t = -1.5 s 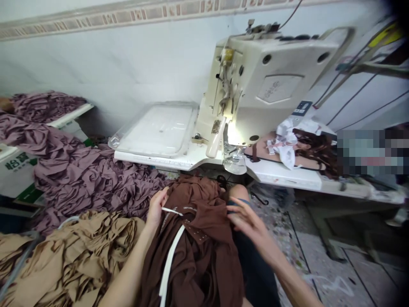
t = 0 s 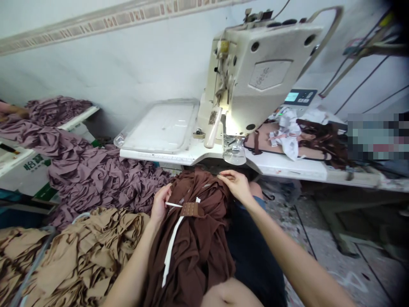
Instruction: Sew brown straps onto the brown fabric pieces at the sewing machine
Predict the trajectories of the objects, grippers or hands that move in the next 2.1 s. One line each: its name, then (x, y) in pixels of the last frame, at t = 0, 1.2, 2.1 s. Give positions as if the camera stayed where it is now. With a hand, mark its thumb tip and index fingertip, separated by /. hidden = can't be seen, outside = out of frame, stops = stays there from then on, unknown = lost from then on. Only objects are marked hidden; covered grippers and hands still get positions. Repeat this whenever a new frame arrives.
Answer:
white fabric tie strip: (180, 218) (186, 213) (188, 215)
right hand: (217, 173)/(220, 175) (222, 224)/(219, 222) (202, 265)/(195, 241)

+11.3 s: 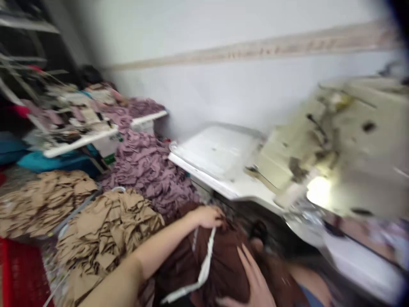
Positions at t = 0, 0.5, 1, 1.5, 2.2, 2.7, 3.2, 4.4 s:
bundle of brown fabric pieces: (214, 260) (234, 264) (235, 261) (251, 277) (239, 266) (235, 266) (238, 263) (236, 267)
white fabric tie strip: (204, 269) (221, 251) (221, 251) (226, 259) (222, 254) (226, 264) hidden (275, 182)
left hand: (229, 225)/(226, 221) (210, 225)/(213, 224) (214, 211)/(211, 211) (223, 249)/(225, 235) (214, 253)/(219, 255) (221, 278)/(209, 290) unknown
right hand: (229, 285)/(242, 243) outside/(235, 266) (262, 305)/(276, 262) (242, 257)/(230, 238) (228, 230)/(224, 232) (223, 229)/(224, 231) (225, 230)/(225, 235) (232, 246)/(227, 234)

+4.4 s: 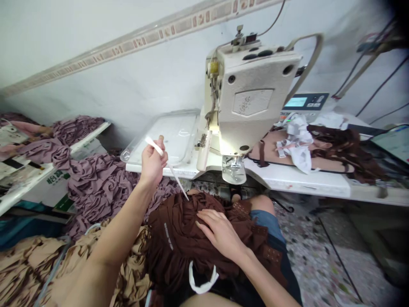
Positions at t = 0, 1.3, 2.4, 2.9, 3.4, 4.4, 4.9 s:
bundle of brown fabric pieces: (201, 240) (206, 233) (199, 224) stops
white fabric tie strip: (169, 168) (217, 268) stops
brown fabric piece: hidden hidden (263, 253) (251, 236) (233, 235) (237, 231) (234, 236)
left hand: (160, 135)/(158, 148) (166, 225)/(163, 213) (267, 242)/(262, 242) (260, 229)/(253, 238) (236, 216)/(240, 219) (237, 209)/(244, 208) (236, 220)/(234, 218)
right hand: (199, 224)/(193, 217) (253, 229)/(249, 228) (267, 232)/(271, 243) (257, 209)/(253, 213) (243, 231)/(240, 226) (237, 219)/(234, 207) (239, 220)/(242, 226)

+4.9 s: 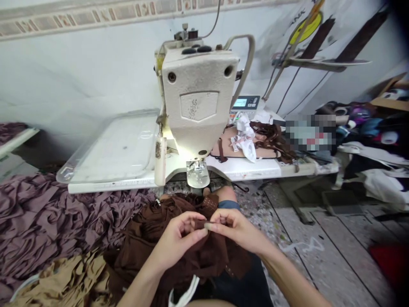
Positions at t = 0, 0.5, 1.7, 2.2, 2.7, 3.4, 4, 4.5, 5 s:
brown fabric piece: (206, 246) (207, 244) (217, 247) (202, 245) (209, 225) (213, 229) (216, 216) (217, 211) (201, 202)
left hand: (206, 228)/(205, 224) (205, 213)/(205, 221) (211, 232)/(204, 223) (199, 212)/(198, 211) (200, 201)/(206, 190) (205, 200)/(210, 186) (207, 194)/(208, 180) (208, 190)/(209, 176) (187, 198)/(186, 193)
right hand: (208, 227)/(213, 231) (209, 231)/(211, 232) (219, 232)/(222, 236) (200, 200)/(205, 206) (202, 175)/(199, 181) (214, 197)/(206, 188) (217, 185)/(221, 197) (219, 180)/(219, 191) (213, 202)/(217, 201)

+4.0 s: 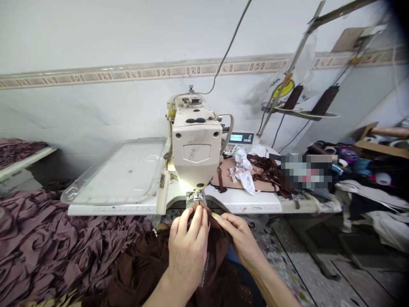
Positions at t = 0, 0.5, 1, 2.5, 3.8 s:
brown fabric piece: (213, 252) (215, 246) (200, 235) (205, 280) (203, 242)
left hand: (205, 225)/(207, 211) (207, 221)/(208, 207) (185, 229)/(185, 223) (198, 244)/(201, 243) unknown
right hand: (215, 217)/(220, 231) (217, 211)/(218, 224) (212, 235)/(216, 235) (204, 230)/(207, 237) (238, 250)/(242, 256)

